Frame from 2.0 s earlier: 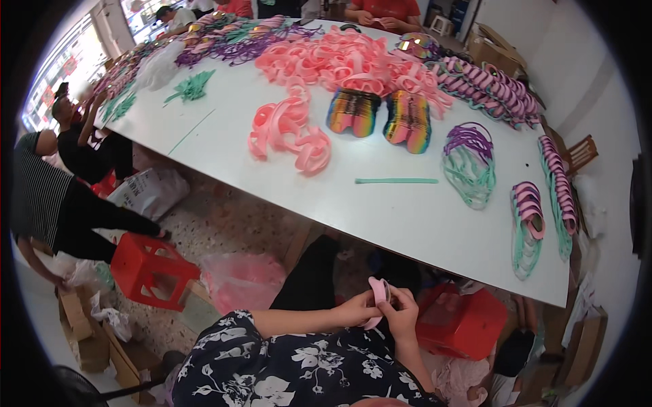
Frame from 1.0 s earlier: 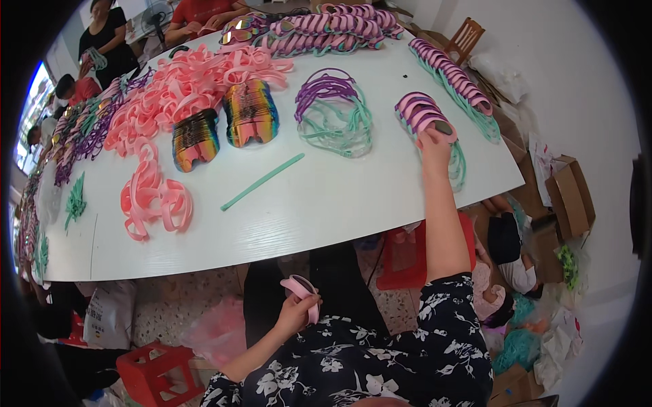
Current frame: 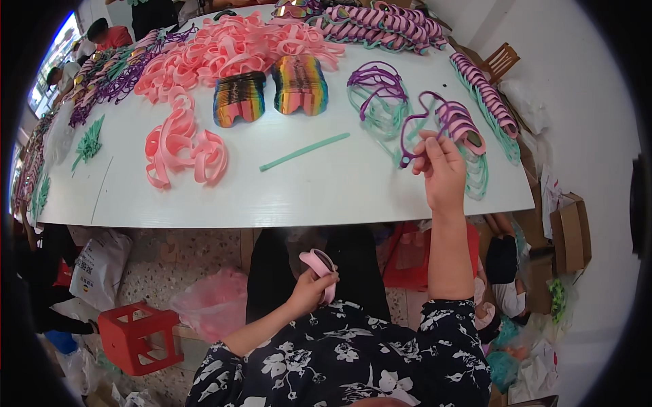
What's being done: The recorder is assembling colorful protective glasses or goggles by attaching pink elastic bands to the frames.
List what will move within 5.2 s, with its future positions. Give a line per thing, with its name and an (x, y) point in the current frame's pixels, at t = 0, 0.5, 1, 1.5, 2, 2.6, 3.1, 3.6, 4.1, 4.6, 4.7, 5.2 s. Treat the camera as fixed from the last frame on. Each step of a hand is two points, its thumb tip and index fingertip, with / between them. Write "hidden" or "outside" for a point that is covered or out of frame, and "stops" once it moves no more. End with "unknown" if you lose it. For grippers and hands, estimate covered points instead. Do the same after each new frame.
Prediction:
mirrored lens with pink gasket: (321, 271) (320, 276) (337, 283) (336, 280) (336, 282) (329, 261) (359, 278) (356, 285) (359, 290) stops
purple goggle frame with green strap: (420, 130) (435, 195) (345, 280) (342, 278) (340, 281) (332, 261) (360, 278) (357, 284) (360, 288) stops
left hand: (334, 275)/(336, 269) (335, 284)/(337, 271) (350, 291)/(354, 281) (347, 290)/(351, 281) (348, 294)/(349, 280) (339, 261)/(342, 253) (353, 269)/(346, 250) (360, 275)/(355, 262) (358, 285)/(359, 268) (355, 283)/(353, 272) (356, 281)/(355, 275) (352, 281)/(351, 280)
right hand: (431, 138)/(419, 132) (449, 221)/(440, 211) (365, 287)/(363, 271) (360, 280)/(358, 267) (360, 282)/(357, 270) (350, 280)/(345, 277) (372, 268)/(370, 260) (365, 283)/(370, 277) (372, 287)/(373, 278) (370, 283)/(367, 272) stops

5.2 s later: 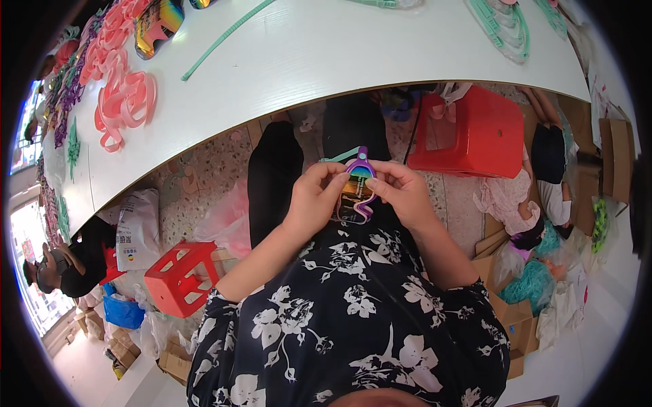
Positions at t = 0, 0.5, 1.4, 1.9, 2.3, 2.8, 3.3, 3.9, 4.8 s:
mirrored lens with pink gasket: (357, 190) (365, 188) (359, 183) (361, 181) (342, 155) (353, 180) (364, 190) (363, 199) (359, 200)
purple goggle frame with green strap: (359, 187) (368, 184) (360, 181) (363, 181) (344, 154) (355, 181) (364, 185) (364, 192) (359, 194)
left hand: (345, 177)/(345, 175) (359, 172)/(358, 173) (350, 194)/(335, 192) (353, 184)/(347, 176) (298, 161)/(293, 155) (339, 165)/(341, 154) (356, 170)/(353, 170) (360, 184)/(355, 181) (355, 180)/(348, 177)
right hand: (369, 183)/(366, 167) (379, 169)/(379, 168) (359, 191)/(375, 175) (371, 179)/(361, 158) (356, 178)/(364, 140) (358, 193)/(371, 160) (371, 174)/(372, 170) (369, 196)/(361, 185) (359, 191)/(352, 181)

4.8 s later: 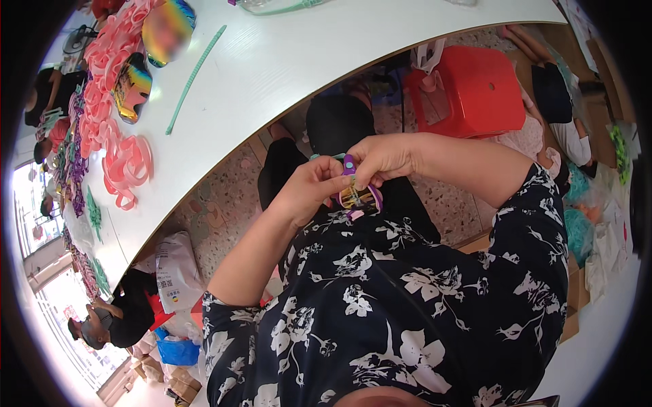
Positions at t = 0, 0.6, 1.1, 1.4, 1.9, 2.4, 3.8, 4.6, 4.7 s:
mirrored lens with pink gasket: (359, 196) (350, 181) (352, 178) (352, 174) stops
purple goggle frame with green strap: (358, 190) (350, 178) (352, 176) stops
left hand: (349, 178)/(342, 177) (339, 189)/(333, 184) (340, 189)/(332, 178) (353, 191)/(337, 184) (352, 191)/(332, 173) (346, 187)/(342, 170) (352, 190)/(336, 167) (344, 186)/(337, 170) (342, 186)/(337, 170)
right hand: (356, 188)/(348, 179) (359, 192)/(357, 163) (357, 183)/(355, 157) (357, 183)/(356, 153) (355, 183)/(354, 152) stops

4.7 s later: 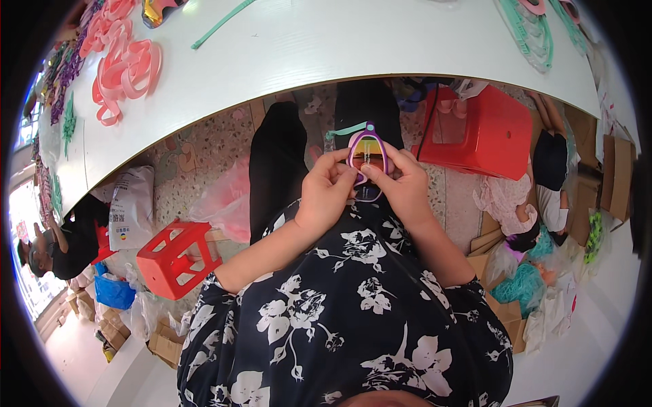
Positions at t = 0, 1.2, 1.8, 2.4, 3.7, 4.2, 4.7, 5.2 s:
mirrored lens with pink gasket: (368, 162) (371, 164) (370, 161) (367, 158) (346, 173) (357, 187) (362, 189) (359, 182)
purple goggle frame with green strap: (369, 161) (372, 163) (371, 160) (367, 157) (346, 173) (357, 187) (362, 189) (359, 182)
left hand: (356, 172)/(354, 154) (359, 171)/(360, 165) (355, 175)/(358, 154) (352, 172)/(351, 146) (344, 178)/(330, 156) (354, 197)/(341, 163) (347, 215)/(343, 198) (353, 201)/(346, 165)
right hand: (365, 172)/(375, 142) (371, 170)/(376, 143) (368, 167)/(373, 142) (364, 165)/(368, 141) (361, 192)/(366, 178) (365, 206)/(368, 164) (367, 204)/(368, 178) (362, 200)/(369, 169)

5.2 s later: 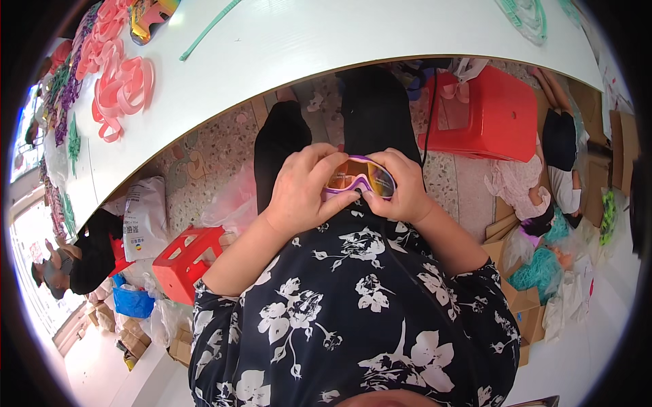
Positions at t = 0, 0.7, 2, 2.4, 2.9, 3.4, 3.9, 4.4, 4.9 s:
left hand: (354, 194)/(344, 159) (352, 177)/(345, 164) (348, 209)/(342, 172) (349, 193)/(342, 161) (352, 194)/(346, 165) (356, 213)/(347, 174) (357, 194)/(348, 165) (352, 195)/(343, 168) (361, 205)/(345, 167)
right hand: (364, 193)/(368, 161) (360, 194)/(356, 164) (368, 203)/(363, 170) (368, 198)/(372, 162) (377, 196)/(375, 175) (376, 206)/(370, 168) (364, 190)/(374, 163) (362, 194)/(369, 163) (366, 196)/(362, 175)

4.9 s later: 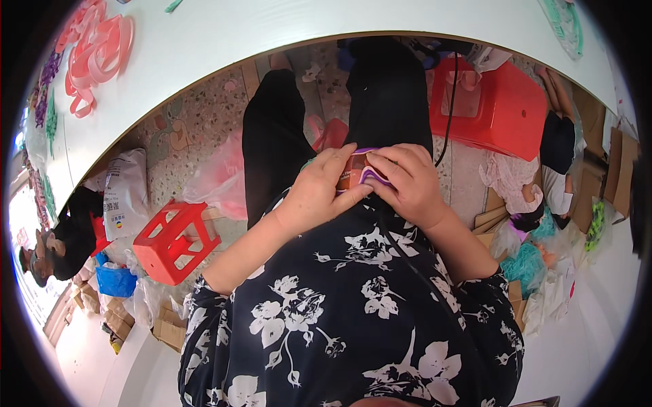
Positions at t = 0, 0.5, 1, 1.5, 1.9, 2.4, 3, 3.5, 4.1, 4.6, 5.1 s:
mirrored lens with pink gasket: (363, 169) (365, 169) (366, 171) (370, 177) (370, 178) (366, 184) (367, 175) (373, 175) (366, 155) (343, 119) (373, 165)
purple goggle frame with green strap: (363, 169) (365, 169) (366, 171) (370, 177) (370, 178) (366, 184) (367, 175) (373, 175) (366, 155) (343, 119) (373, 162)
left hand: (368, 192)/(353, 147) (366, 195)/(352, 150) (367, 195)/(355, 152) (359, 203)/(354, 163) (356, 200)/(351, 190) (354, 210)/(349, 159) (357, 193)/(354, 154) (368, 187)/(364, 151) (360, 163)/(350, 119) (370, 166)/(338, 132) (356, 190)/(358, 150)
right hand: (374, 182)/(374, 159) (385, 189)/(385, 168) (388, 188)/(393, 165) (383, 197)/(382, 163) (377, 196)/(378, 165) (380, 209)/(378, 161) (373, 191)/(379, 158) (371, 185)/(388, 156) (374, 177)/(386, 131) (349, 168)/(378, 117) (383, 199)/(401, 137)

